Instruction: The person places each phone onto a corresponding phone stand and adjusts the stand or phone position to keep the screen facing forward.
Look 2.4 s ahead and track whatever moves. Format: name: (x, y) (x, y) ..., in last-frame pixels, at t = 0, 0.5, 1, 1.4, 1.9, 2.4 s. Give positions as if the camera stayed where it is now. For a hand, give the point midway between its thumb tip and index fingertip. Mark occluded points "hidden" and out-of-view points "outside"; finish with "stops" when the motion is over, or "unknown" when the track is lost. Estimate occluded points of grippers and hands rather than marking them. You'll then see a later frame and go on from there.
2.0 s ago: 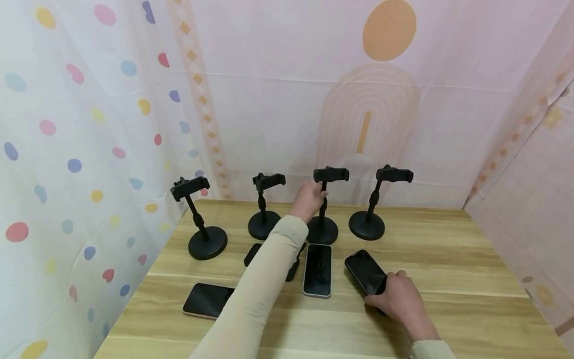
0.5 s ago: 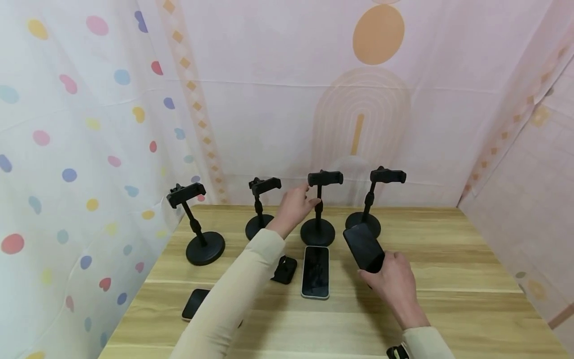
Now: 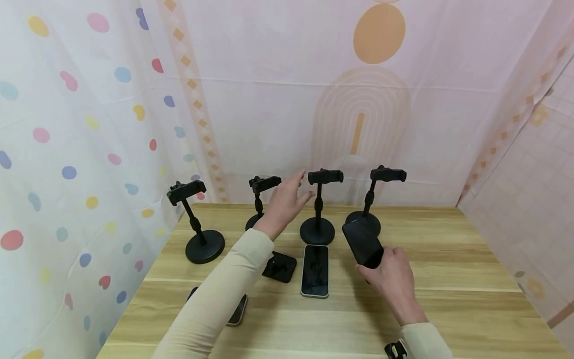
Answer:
black smartphone: (364, 244) (362, 242) (362, 234) (359, 226) (352, 212) (344, 201)
right hand: (356, 260) (355, 256) (353, 247) (349, 239) (338, 224) (331, 213)

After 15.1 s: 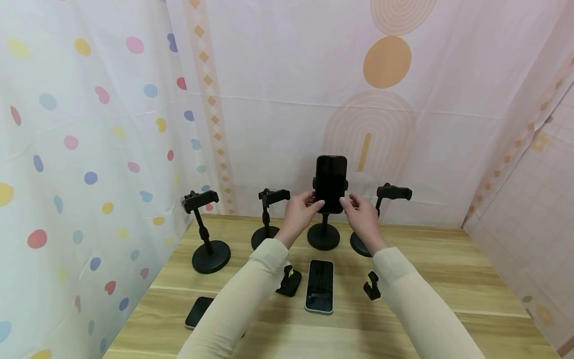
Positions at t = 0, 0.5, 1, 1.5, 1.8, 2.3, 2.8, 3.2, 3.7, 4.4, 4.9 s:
left hand: (308, 196) (308, 205) (306, 218) (303, 233) (296, 242) (291, 252) (291, 253) (290, 254) stops
right hand: (332, 195) (337, 204) (348, 211) (366, 215) (377, 210) (385, 191) (372, 191) stops

